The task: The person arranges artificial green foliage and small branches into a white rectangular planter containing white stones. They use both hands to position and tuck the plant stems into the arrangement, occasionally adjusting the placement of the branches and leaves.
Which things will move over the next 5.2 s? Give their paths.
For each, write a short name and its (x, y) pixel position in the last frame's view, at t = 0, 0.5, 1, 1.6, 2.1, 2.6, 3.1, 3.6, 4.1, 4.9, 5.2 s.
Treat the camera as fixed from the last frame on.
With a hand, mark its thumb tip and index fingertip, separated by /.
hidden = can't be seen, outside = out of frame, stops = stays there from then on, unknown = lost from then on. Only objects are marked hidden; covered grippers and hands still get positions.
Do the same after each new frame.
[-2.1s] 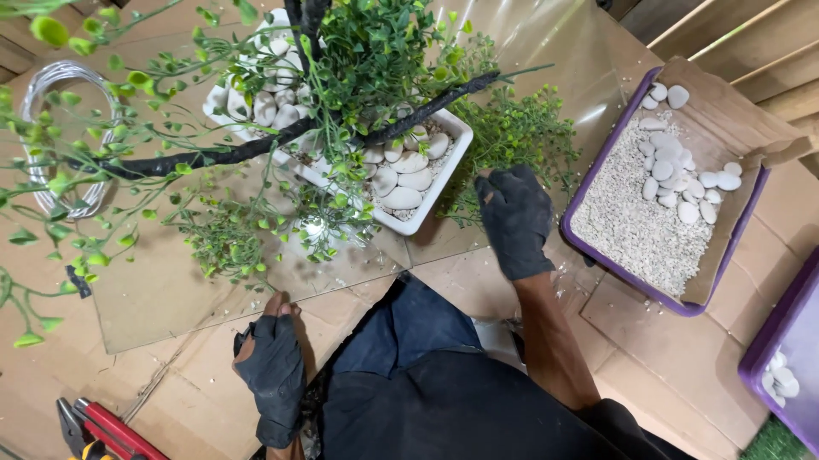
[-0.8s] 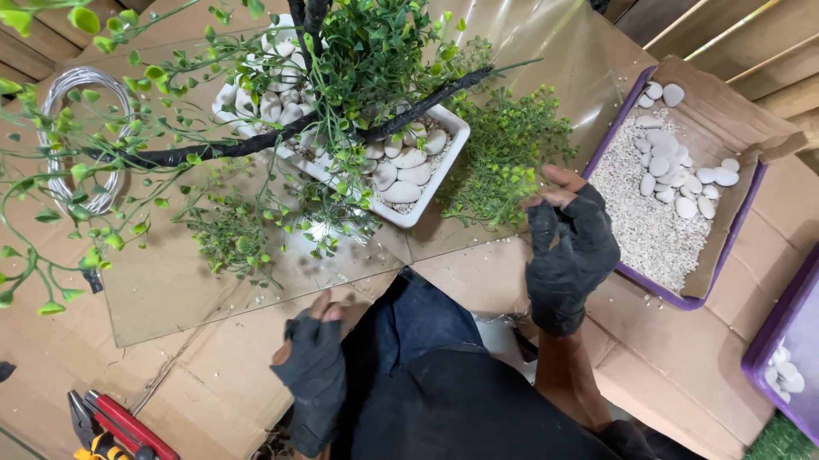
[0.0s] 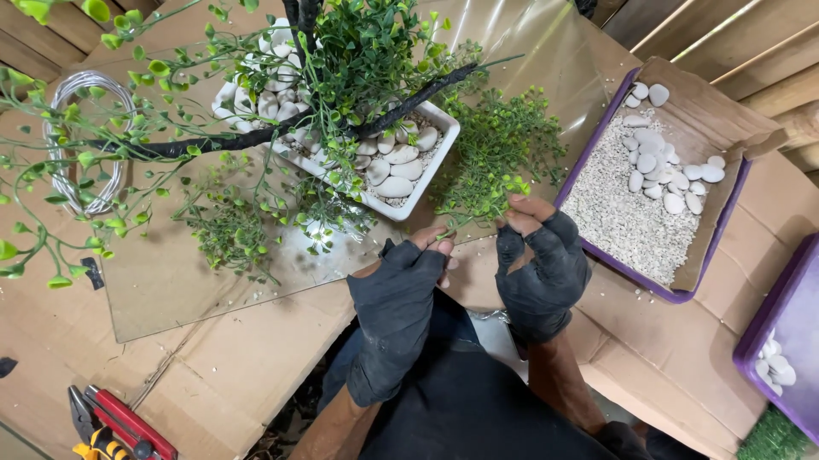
artificial sprig with light green round leaves: (484, 194) (481, 196) (484, 198) (504, 186) (493, 163) (517, 166) (487, 124) (437, 49) (416, 54) (409, 48) (404, 46)
left hand: (443, 239)/(437, 229) (435, 248)/(437, 231) (433, 260)/(428, 224) (419, 253)/(421, 223) (429, 254)/(426, 204) (437, 230)/(406, 193) (430, 190)/(408, 158) (402, 179)/(397, 144) (336, 157)/(386, 113) (338, 163)/(379, 119) (338, 150)/(377, 114)
right hand: (497, 214)/(511, 207) (492, 218)/(509, 207) (495, 218)/(509, 211) (500, 220)/(524, 199) (483, 230)/(482, 212) (470, 236)/(486, 203) (440, 165)/(461, 129) (411, 103)/(415, 94) (391, 90)/(413, 63) (390, 97)/(410, 74) (379, 95)/(405, 80)

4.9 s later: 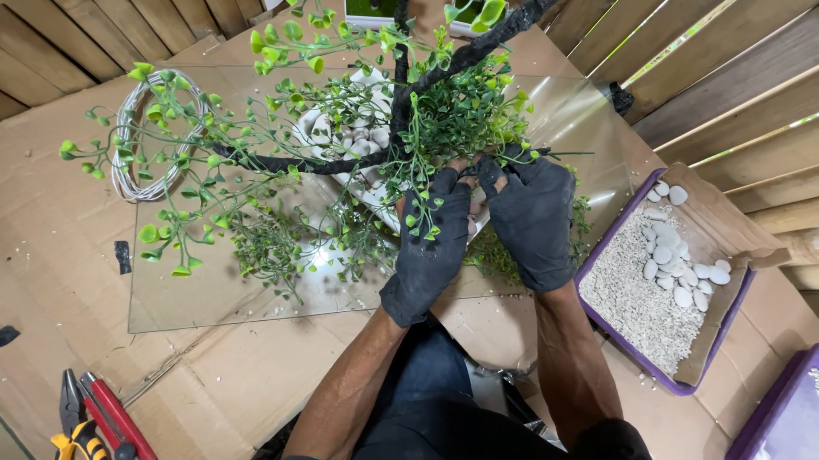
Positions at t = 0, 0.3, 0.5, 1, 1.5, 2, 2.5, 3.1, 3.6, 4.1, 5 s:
artificial sprig with light green round leaves: (499, 121) (495, 119) (491, 119) (491, 122) (488, 126) (524, 120) stops
left hand: (404, 204)/(448, 172) (406, 193)/(448, 168) (400, 196)/(448, 171) (409, 184)/(446, 154) (405, 184)/(447, 155) (397, 202)/(444, 172) (385, 247)/(437, 228) (375, 305)/(394, 291) (385, 307)/(387, 293) (395, 313)/(387, 294) (379, 327)/(384, 294)
right hand: (477, 160)/(497, 144) (470, 157)/(491, 148) (467, 148)/(483, 151) (479, 153)/(489, 154) (479, 160)/(487, 156) (489, 202)/(497, 184) (510, 260)/(524, 248) (535, 266)/(542, 257) (533, 267)/(537, 258) stops

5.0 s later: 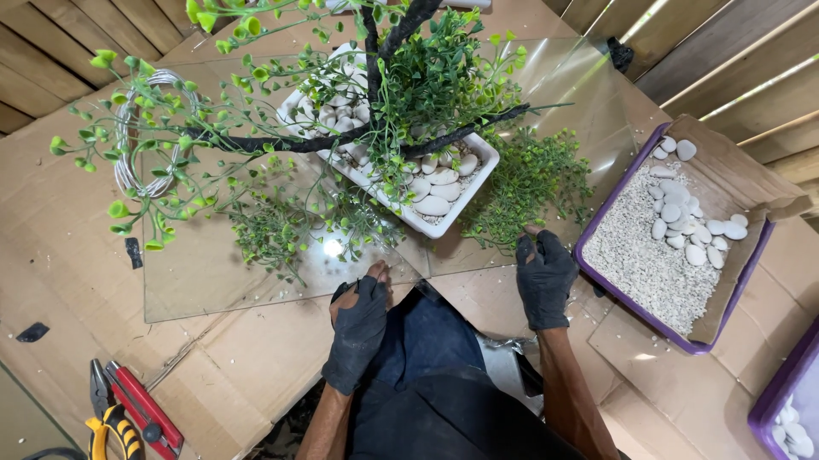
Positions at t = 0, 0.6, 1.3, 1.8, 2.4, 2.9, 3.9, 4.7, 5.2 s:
artificial sprig with light green round leaves: hidden hidden hidden (543, 159) (547, 165) (552, 182) (508, 220) (503, 232) (523, 198)
left hand: (377, 300)/(381, 269) (343, 291)/(367, 271) (391, 290)/(387, 270) (391, 289)/(385, 270) (392, 288)/(383, 270) (393, 283)/(383, 264) (445, 270)/(462, 267) (445, 273)/(459, 283) (465, 253)/(477, 262)
right hand: (522, 230)/(525, 219) (521, 233)/(522, 223) (492, 181)/(496, 171) (559, 167)/(565, 160) (546, 189)/(563, 177) (547, 200)/(557, 188) (479, 259)/(487, 241) (545, 207)/(532, 186) (525, 245)/(527, 211)

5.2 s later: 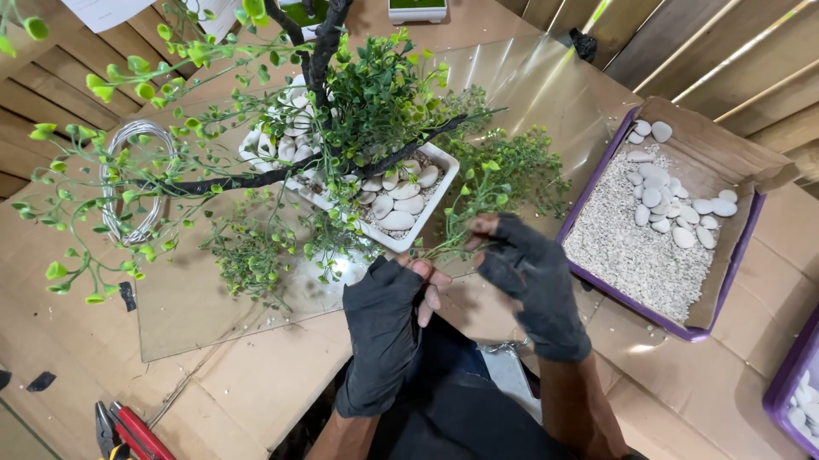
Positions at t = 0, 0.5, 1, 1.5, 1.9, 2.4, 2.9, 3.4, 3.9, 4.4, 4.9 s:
artificial sprig with light green round leaves: (471, 207) (509, 199) (546, 160) (538, 139) (530, 135) (525, 130) (523, 131) (512, 132) (500, 141) (502, 118) (498, 135)
left hand: (422, 266)/(435, 274) (428, 253)/(429, 238) (424, 185)/(426, 166) (424, 150)/(428, 125) (429, 146)/(438, 123) (415, 152)/(430, 125) (437, 154)/(430, 117) (434, 156)/(430, 117) (421, 161)/(427, 126) (446, 147)/(432, 128) (442, 140)/(431, 134)
right hand: (476, 253)/(477, 219) (459, 249)/(466, 225) (469, 165)/(484, 160) (467, 127)/(481, 126) (457, 130)/(480, 125) (459, 124)/(466, 125) (457, 144)/(498, 126) (452, 130)/(472, 123) (439, 129)/(446, 115) (452, 127)/(465, 116) (485, 132)/(513, 122)

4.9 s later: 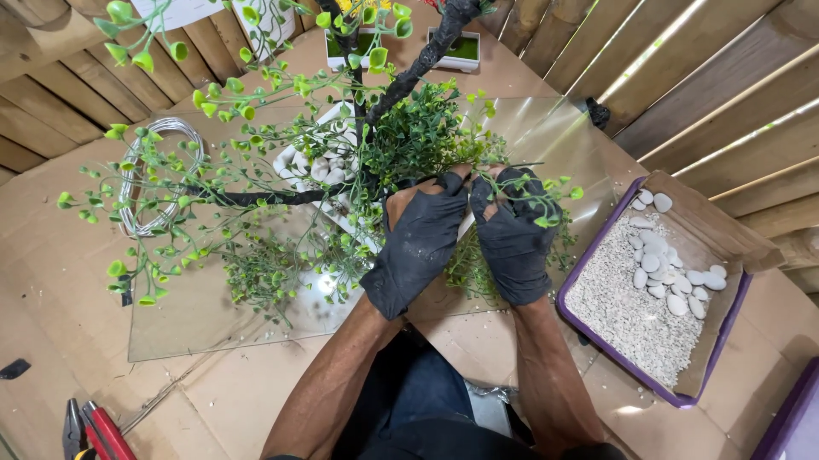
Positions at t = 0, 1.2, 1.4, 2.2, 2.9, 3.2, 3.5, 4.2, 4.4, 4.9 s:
artificial sprig with light green round leaves: (529, 195) (505, 220) (498, 221) (510, 231) (513, 226) (512, 226) (504, 226) (514, 225) stops
left hand: (483, 196)/(469, 187) (480, 209)/(463, 181) (480, 206)/(462, 182) (484, 212)/(463, 187) (473, 206)/(455, 187) (478, 211)/(453, 188) (485, 219)/(460, 185) (440, 319)/(441, 293) (390, 340)/(397, 317) (351, 334)/(354, 311)
right hand: (511, 188)/(539, 183) (472, 201)/(510, 200) (474, 199)/(511, 193) (462, 188)/(489, 172) (469, 189)/(482, 172) (465, 187)/(483, 170) (467, 199)/(490, 180) (494, 272)/(491, 261) (490, 276)/(487, 275) (484, 281)/(482, 281)

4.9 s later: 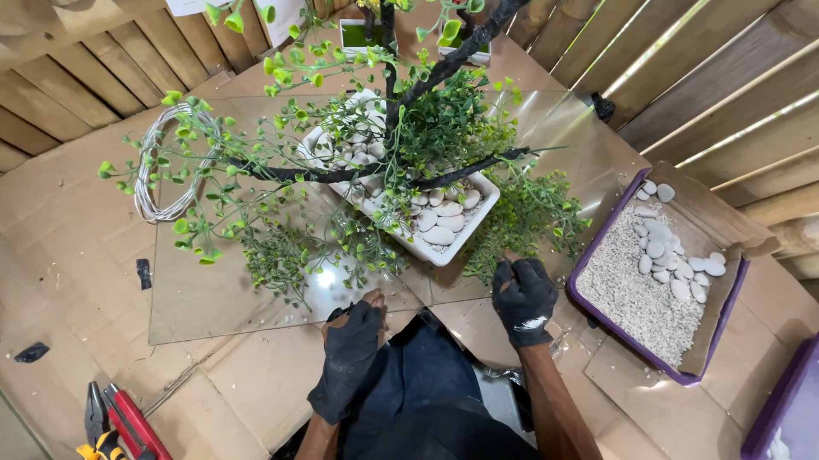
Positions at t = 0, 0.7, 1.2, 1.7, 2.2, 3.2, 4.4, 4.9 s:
artificial sprig with light green round leaves: hidden hidden hidden hidden hidden (546, 242) (638, 284) (644, 242)
left hand: (369, 317)/(371, 295) (381, 313)/(378, 294) (363, 309)/(374, 293) (354, 312)/(372, 294) (385, 328)/(381, 304) (519, 253)/(523, 247) (549, 308)/(539, 274) (562, 278)/(547, 254)
right hand: (507, 260)/(505, 260) (536, 252)/(539, 246) (473, 236)/(486, 235) (532, 216)/(527, 224) (546, 237)/(546, 223) (556, 267)/(569, 240) (579, 296)/(593, 272) (567, 260)/(570, 253)

